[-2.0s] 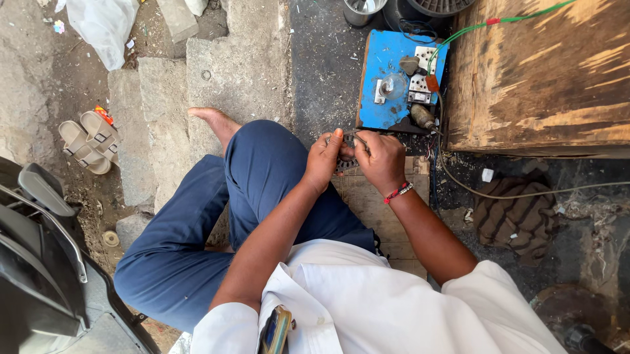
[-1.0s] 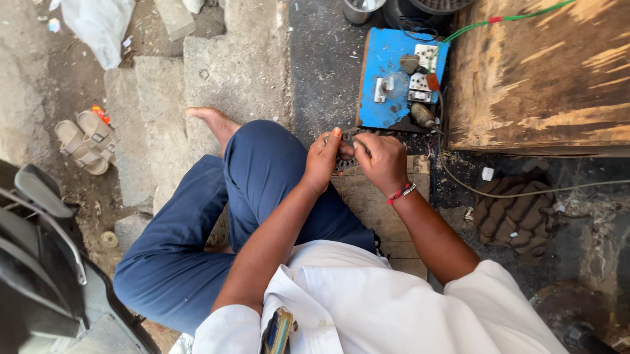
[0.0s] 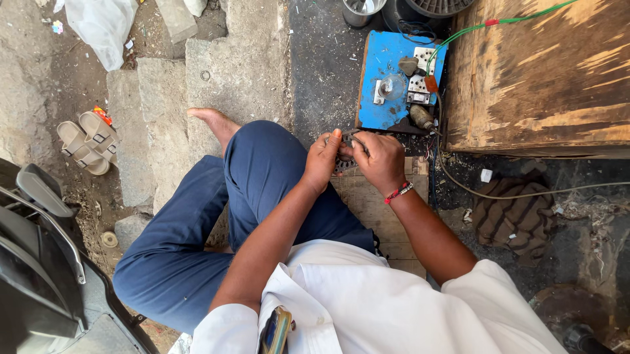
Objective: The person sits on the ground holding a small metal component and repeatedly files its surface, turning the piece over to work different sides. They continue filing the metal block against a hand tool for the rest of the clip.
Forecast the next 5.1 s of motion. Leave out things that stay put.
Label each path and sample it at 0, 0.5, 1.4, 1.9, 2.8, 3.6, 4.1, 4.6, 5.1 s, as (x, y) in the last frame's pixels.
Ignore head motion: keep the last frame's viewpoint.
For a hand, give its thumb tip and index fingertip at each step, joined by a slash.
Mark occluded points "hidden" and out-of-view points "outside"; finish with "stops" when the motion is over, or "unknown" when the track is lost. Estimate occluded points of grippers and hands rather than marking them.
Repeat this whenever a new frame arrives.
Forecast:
slotted metal stator core: (344, 152) (351, 142) (350, 143) (348, 142) (362, 151) (366, 154) (360, 144) stops
folded piece of dark sandpaper: (359, 144) (378, 133) (359, 150) (363, 146) (381, 117) (391, 119) (381, 136) (376, 140) (378, 141)
left hand: (336, 130)/(344, 143) (358, 151)/(349, 139) (354, 151)/(348, 135) (355, 150)/(348, 135) (369, 160)/(363, 152) (375, 167)/(370, 138) (364, 153)/(358, 130) stops
right hand: (355, 142)/(358, 136) (373, 133)/(375, 130) (356, 146)/(358, 139) (360, 145)/(362, 137) (377, 113)/(374, 112) (398, 111)/(390, 115) (378, 138)/(377, 133) (371, 142)/(371, 134) (371, 142)/(370, 136)

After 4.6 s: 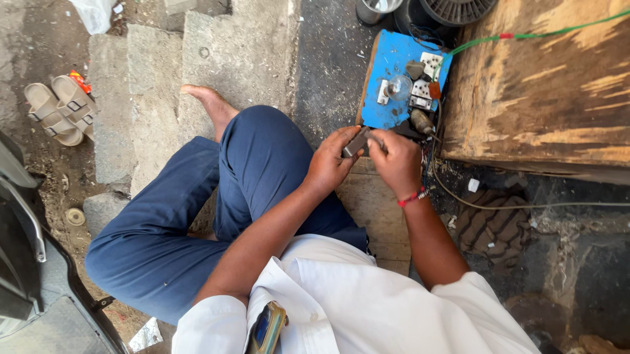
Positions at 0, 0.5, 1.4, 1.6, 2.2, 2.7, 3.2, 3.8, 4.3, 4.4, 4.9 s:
folded piece of dark sandpaper: (375, 140) (377, 141) (375, 141) (358, 154) (356, 157) (363, 149) (373, 144) (367, 151) (366, 150) (371, 144) (369, 145)
right hand: (370, 141)/(371, 133) (370, 141)/(369, 135) (369, 142)/(368, 136) (358, 153)/(358, 146) (356, 156)/(357, 149) (363, 149)/(363, 143) (367, 144)/(368, 137) (363, 149)/(366, 143) (361, 149)/(363, 141) (365, 143)/(367, 140) (365, 145)/(365, 139)

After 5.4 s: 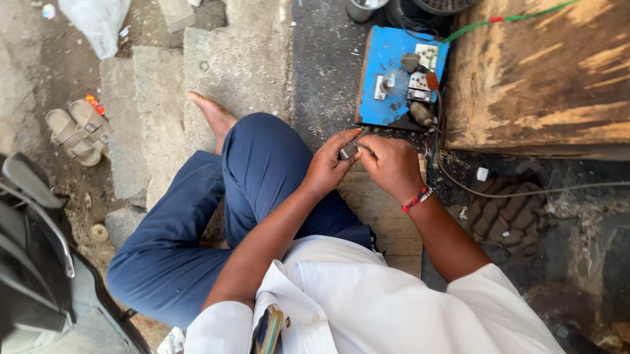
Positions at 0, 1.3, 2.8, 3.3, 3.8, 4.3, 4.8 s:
folded piece of dark sandpaper: (365, 148) (373, 139) (369, 141) (368, 145) (370, 140) (376, 132) (360, 145)

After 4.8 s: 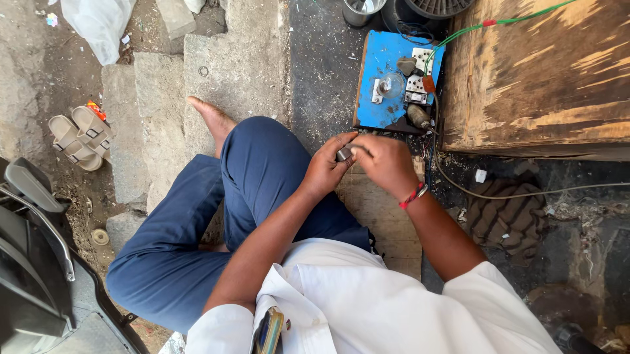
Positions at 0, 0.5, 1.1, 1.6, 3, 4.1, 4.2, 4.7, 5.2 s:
slotted metal stator core: (348, 148) (355, 146) (355, 147) (354, 146) (353, 147) (352, 146) (351, 145) (353, 144) (354, 132)
folded piece of dark sandpaper: (358, 148) (377, 128) (377, 135) (381, 129) (365, 137) (366, 138) (366, 136) (369, 136) (368, 127)
left hand: (357, 155)/(355, 133) (359, 158)/(356, 135) (359, 157)/(357, 134) (360, 157)/(357, 133) (358, 156)/(355, 137) (358, 154)/(354, 133) (357, 154)/(354, 132) (357, 152)/(356, 126) (368, 134)/(362, 110)
right hand: (356, 147)/(356, 142) (374, 131)/(372, 126) (379, 137)/(372, 136) (379, 135)/(375, 132) (364, 139)/(363, 132) (364, 142)/(360, 128) (363, 141)/(358, 125) (368, 138)/(368, 133) (365, 128)/(366, 119)

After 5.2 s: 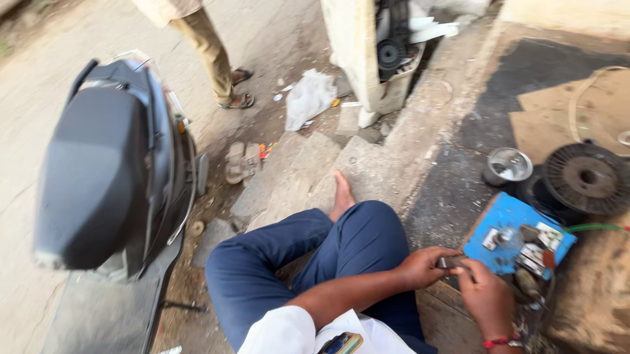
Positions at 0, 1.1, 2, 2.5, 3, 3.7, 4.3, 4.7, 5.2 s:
slotted metal stator core: (451, 263) (456, 268) (442, 272) (439, 270) (439, 269) (437, 268) (434, 269) (441, 261) (442, 260)
folded piece of dark sandpaper: (465, 267) (483, 270) (460, 281) (447, 281) (464, 275) (445, 279) (445, 277) (460, 264) (453, 261)
left hand: (464, 271)/(467, 249) (462, 277)/(467, 255) (445, 284)/(450, 261) (443, 283)/(448, 261) (442, 280)/(446, 258) (441, 280)/(446, 257) (438, 275)/(452, 253) (448, 268)/(454, 248) (453, 267)/(460, 247)
right hand: (461, 267)/(466, 260) (473, 267)/(478, 262) (452, 277)/(456, 273) (448, 277)/(454, 272) (456, 275)/(461, 271) (446, 275)/(451, 270) (444, 272)/(448, 266) (451, 262)/(454, 256) (452, 257)/(454, 251)

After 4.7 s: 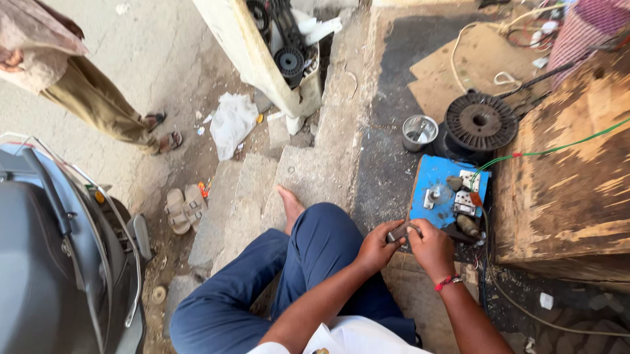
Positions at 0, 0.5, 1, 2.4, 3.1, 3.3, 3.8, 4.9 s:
slotted metal stator core: (398, 233) (399, 231) (400, 234) (410, 242) (398, 238) (378, 233) (382, 236) (397, 226)
folded piece of dark sandpaper: (414, 229) (408, 229) (412, 229) (451, 240) (449, 233) (450, 233) (408, 230) (417, 219)
left hand: (405, 238)/(404, 217) (409, 235)/(409, 214) (405, 237)/(408, 216) (417, 255)/(413, 222) (405, 251)/(401, 220) (387, 240)/(382, 219) (390, 245)/(385, 224) (408, 232)/(403, 211)
right hand: (407, 230)/(408, 224) (406, 226)/(407, 220) (406, 227)/(408, 221) (451, 240)/(451, 235) (454, 234)/(448, 227) (461, 232)/(448, 228) (405, 233)/(401, 229) (409, 219)/(411, 215)

